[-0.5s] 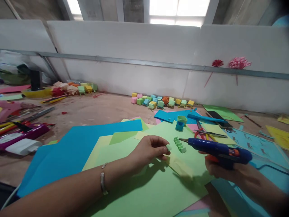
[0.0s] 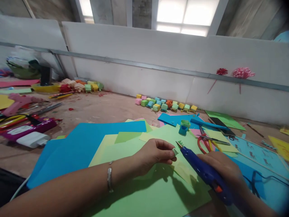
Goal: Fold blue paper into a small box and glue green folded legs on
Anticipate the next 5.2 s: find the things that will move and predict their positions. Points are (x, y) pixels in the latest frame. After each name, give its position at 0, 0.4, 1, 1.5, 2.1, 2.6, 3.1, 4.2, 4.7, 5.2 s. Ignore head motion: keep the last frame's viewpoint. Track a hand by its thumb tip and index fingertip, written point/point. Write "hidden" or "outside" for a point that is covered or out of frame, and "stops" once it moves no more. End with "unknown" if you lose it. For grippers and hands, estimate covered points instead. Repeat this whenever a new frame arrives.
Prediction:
blue hot glue gun: (205, 172) (201, 179) (206, 170) (207, 185) (206, 181) (206, 189) (209, 191) (214, 189) (213, 190) (212, 187)
small green folded paper leg: (175, 152) (175, 156) (178, 161) (176, 158) (176, 157) (175, 157) (175, 158) (176, 161) (175, 161) (175, 159)
left hand: (181, 156)/(174, 151) (182, 160)/(174, 156) (182, 167)/(176, 160) (180, 163)/(175, 158) (180, 162)/(174, 157) (180, 163)/(175, 158) (178, 164)/(174, 158) (172, 163)/(175, 162) (173, 164)/(175, 161) (177, 163)/(174, 159)
right hand: (203, 164)/(196, 157) (204, 165)/(196, 160) (212, 160)/(203, 157) (210, 168)/(204, 169) (218, 169)/(208, 167) (213, 172)/(207, 173) (212, 172)/(211, 179) (209, 169)/(220, 184) (207, 169)/(218, 185) (207, 167)/(218, 182)

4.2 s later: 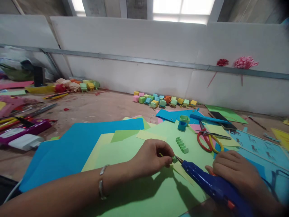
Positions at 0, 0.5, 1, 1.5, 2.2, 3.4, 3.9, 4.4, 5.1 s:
blue hot glue gun: (214, 187) (213, 188) (212, 184) (216, 174) (199, 180) stops
small green folded paper leg: (174, 159) (173, 158) (172, 156) (172, 148) (169, 143) (170, 141) (171, 144) (173, 145) (177, 145)
small blue paper box: (182, 127) (182, 127) (182, 127) (182, 127) (182, 127) (178, 149) (179, 149) (182, 149) (184, 149)
left hand: (170, 161)/(173, 159) (171, 161)/(173, 158) (175, 161)/(172, 157) (176, 152)/(170, 147) (173, 145)/(168, 142) (164, 144)/(170, 143) (167, 146)/(173, 148) (166, 151)/(176, 148) (171, 156)/(180, 149)
right hand: (209, 165)/(220, 180) (207, 166)/(218, 182) (206, 164)/(219, 179) (214, 161)/(223, 173) (226, 162)/(202, 150) (178, 157)/(177, 164) (179, 156)/(175, 161) (179, 155)/(177, 156) (185, 152)/(174, 153)

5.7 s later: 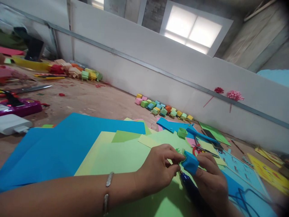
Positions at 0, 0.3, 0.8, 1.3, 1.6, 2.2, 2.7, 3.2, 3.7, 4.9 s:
blue hot glue gun: (192, 190) (192, 190) (192, 190) (192, 190) (192, 190) (192, 190) (219, 201) (195, 160) (181, 135) (208, 174)
small green folded paper leg: (183, 157) (185, 158) (183, 157) (181, 155) (179, 157) (171, 147) (169, 150) (170, 143) (170, 145) hidden
small blue paper box: (191, 163) (192, 163) (192, 154) (190, 157) (189, 159) (179, 151) (175, 155) (177, 148) (178, 151) (176, 146)
left hand: (178, 169)/(188, 162) (179, 166)/(190, 162) (173, 165)/(182, 158) (183, 172)/(182, 141) (184, 168)/(179, 150) (184, 152)/(175, 143) (178, 155)/(172, 150) (180, 148)/(176, 145) (179, 152)/(177, 149) (175, 145)/(181, 137)
right hand: (192, 165)/(184, 169) (189, 165)/(183, 164) (189, 163)/(185, 158) (189, 164)/(184, 163) (189, 167)/(186, 174) (214, 188)/(195, 176) (217, 194)/(205, 173) unknown

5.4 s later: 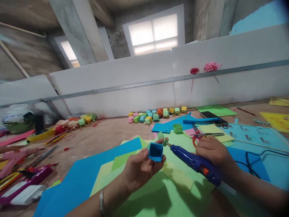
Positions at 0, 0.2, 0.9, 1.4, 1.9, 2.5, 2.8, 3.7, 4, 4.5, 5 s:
blue hot glue gun: (195, 162) (195, 162) (193, 166) hidden hidden (265, 152) stops
small green folded paper leg: hidden hidden hidden hidden hidden (153, 158) (153, 154) (158, 156) (158, 156) (159, 157) (162, 159)
small blue paper box: (156, 152) (156, 153) (157, 153) (154, 153) (156, 162) (158, 172) (163, 160) (165, 156) (165, 156) (166, 157) (168, 159)
green zigzag paper strip: (163, 139) (163, 139) (163, 139) (163, 139) (163, 139) (172, 152) (173, 153) (176, 156) (176, 157) (177, 157) (180, 158)
left hand: (150, 151)/(161, 141) (150, 152)/(161, 142) (150, 151)/(163, 141) (151, 154)/(160, 138) (150, 162)/(164, 148) (149, 167)/(171, 154) (156, 162)/(166, 149) (164, 162)/(161, 157) (164, 162)/(161, 158) (165, 163)/(162, 159) (168, 166)/(165, 161)

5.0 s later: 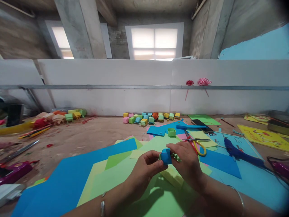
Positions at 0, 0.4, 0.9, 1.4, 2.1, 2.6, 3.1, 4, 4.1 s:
small green folded paper leg: (160, 157) hidden hidden hidden hidden (166, 158) (166, 158) hidden hidden
small blue paper box: (166, 157) (169, 160) (170, 160) (170, 160) (170, 160) (172, 160) (172, 161) (161, 155) (159, 157)
left hand: (167, 163)/(163, 159) (166, 163)/(165, 159) (167, 161)/(171, 156) (169, 164)/(169, 157) (168, 166)/(169, 154) (171, 170)/(172, 157) (171, 172)/(173, 161) (161, 163)/(162, 145) (165, 162)/(164, 148)
right hand: (172, 149)/(167, 147) (170, 153)/(161, 150) (173, 157)/(165, 148) (174, 157)/(171, 154) (174, 153)/(167, 153) (175, 153)/(169, 147) (174, 154)/(170, 146) (169, 159)/(165, 152) (169, 160)/(165, 157)

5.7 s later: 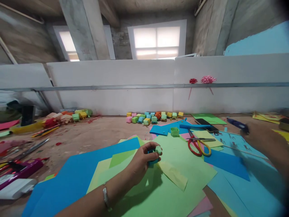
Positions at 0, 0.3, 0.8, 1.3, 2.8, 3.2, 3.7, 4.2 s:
blue hot glue gun: hidden (208, 144) (200, 160) (199, 160) (240, 145) (247, 149) stops
small blue paper box: (153, 159) (152, 160) (155, 163) (157, 163) (156, 167) (153, 161) (156, 154) (179, 153)
green zigzag paper strip: (158, 150) (160, 153) (162, 157) (164, 159) (163, 156) (158, 149) (159, 144) (177, 139)
left hand: (161, 156)/(159, 149) (162, 158)/(162, 151) (167, 160)/(166, 153) (169, 162)/(167, 155) (167, 157)/(165, 150) (161, 152)/(158, 144) (161, 148)/(158, 140) (181, 141)/(170, 130)

